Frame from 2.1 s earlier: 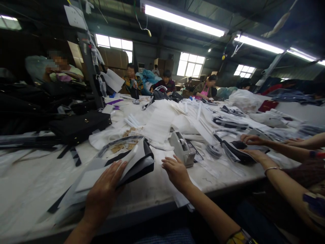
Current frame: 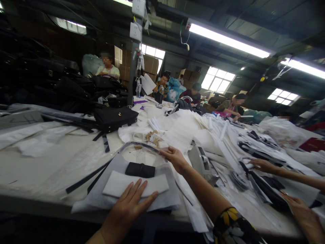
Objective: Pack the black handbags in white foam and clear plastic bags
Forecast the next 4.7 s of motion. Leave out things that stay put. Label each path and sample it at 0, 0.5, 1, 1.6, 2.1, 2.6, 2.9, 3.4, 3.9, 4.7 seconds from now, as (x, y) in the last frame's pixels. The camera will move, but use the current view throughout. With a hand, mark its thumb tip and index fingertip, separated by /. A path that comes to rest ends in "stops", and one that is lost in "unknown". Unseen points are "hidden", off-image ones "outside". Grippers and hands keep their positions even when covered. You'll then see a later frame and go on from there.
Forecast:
translucent white wrapping strip: (162, 155) (160, 205) (161, 208) (160, 207) (161, 201) (157, 196) (158, 194) (159, 207) (159, 230) (159, 185)
left hand: (138, 200)/(157, 193) (139, 199)/(152, 189) (141, 200)/(156, 190) (155, 208)/(158, 187) (152, 200)/(159, 191) stops
right hand: (159, 151)/(159, 150) (165, 208)/(151, 199) (169, 207)/(159, 191) (163, 201)/(157, 194) (158, 183)/(155, 176) (153, 172)/(155, 173) (157, 170)/(157, 171) (159, 234)/(151, 229) outside (155, 180)/(156, 180)

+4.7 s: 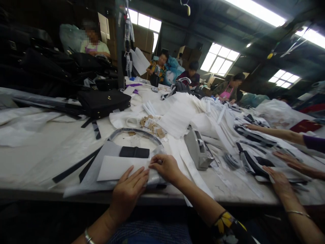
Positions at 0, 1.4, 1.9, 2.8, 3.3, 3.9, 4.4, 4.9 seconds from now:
piece of clear tape: hidden (203, 145) (218, 166) (188, 178) (152, 166) (151, 161) (153, 160) hidden
right hand: (150, 165)/(151, 164) (204, 140)/(203, 144) (221, 163)/(219, 164) (192, 183)/(185, 183) (152, 167)/(154, 165) (151, 163)/(150, 151) (151, 150)/(150, 148) (146, 169)/(146, 149)

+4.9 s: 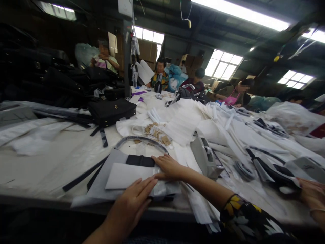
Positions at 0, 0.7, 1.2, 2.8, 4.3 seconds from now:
black handbag wrapped in white foam: (132, 174) (136, 173) (129, 166) (142, 159) (137, 177)
translucent white wrapping strip: (159, 183) (159, 183) (155, 147) (166, 149) hidden
left hand: (145, 194)/(156, 181) (115, 196)/(128, 182) (114, 191)/(116, 173) (128, 183)/(132, 170) (134, 198)/(148, 186)
right hand: (152, 179)/(151, 157) (141, 215)/(146, 215) (135, 221)/(136, 204) (141, 176)/(144, 169) (134, 146)/(138, 145)

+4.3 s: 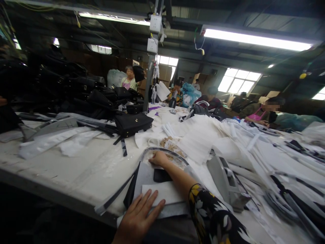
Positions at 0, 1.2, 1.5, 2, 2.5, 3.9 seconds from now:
black handbag wrapped in white foam: (155, 190) (171, 196) (173, 198) stops
translucent white wrapping strip: (150, 163) (154, 207) (158, 215) (156, 208) (154, 196) outside
left hand: (151, 212)/(165, 202) (157, 230)/(163, 211) (156, 230)/(158, 213) (145, 225)/(155, 212) (147, 233)/(159, 211) (145, 224)/(160, 216)
right hand: (150, 158)/(153, 157) (159, 219)/(152, 220) (166, 243)/(157, 243) outside (164, 227)/(159, 216) outside

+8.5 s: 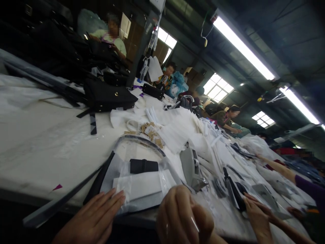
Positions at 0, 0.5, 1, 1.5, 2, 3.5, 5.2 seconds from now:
piece of clear tape: (194, 224) (156, 205) (135, 195) (122, 189) (122, 186) hidden hidden
left hand: (108, 217)/(126, 201) (108, 219)/(125, 201) (107, 218)/(125, 200) (103, 218)/(125, 201) (108, 214)/(127, 200) (102, 217)/(120, 207) (133, 86)/(131, 86)

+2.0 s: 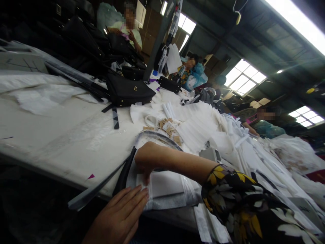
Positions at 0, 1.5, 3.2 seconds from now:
black handbag wrapped in white foam: (162, 182) (168, 186) hidden
left hand: (135, 210)/(151, 199) (129, 211)/(146, 204) (151, 80)/(149, 79)
right hand: (145, 181)/(146, 167) (160, 156)/(158, 149) unknown

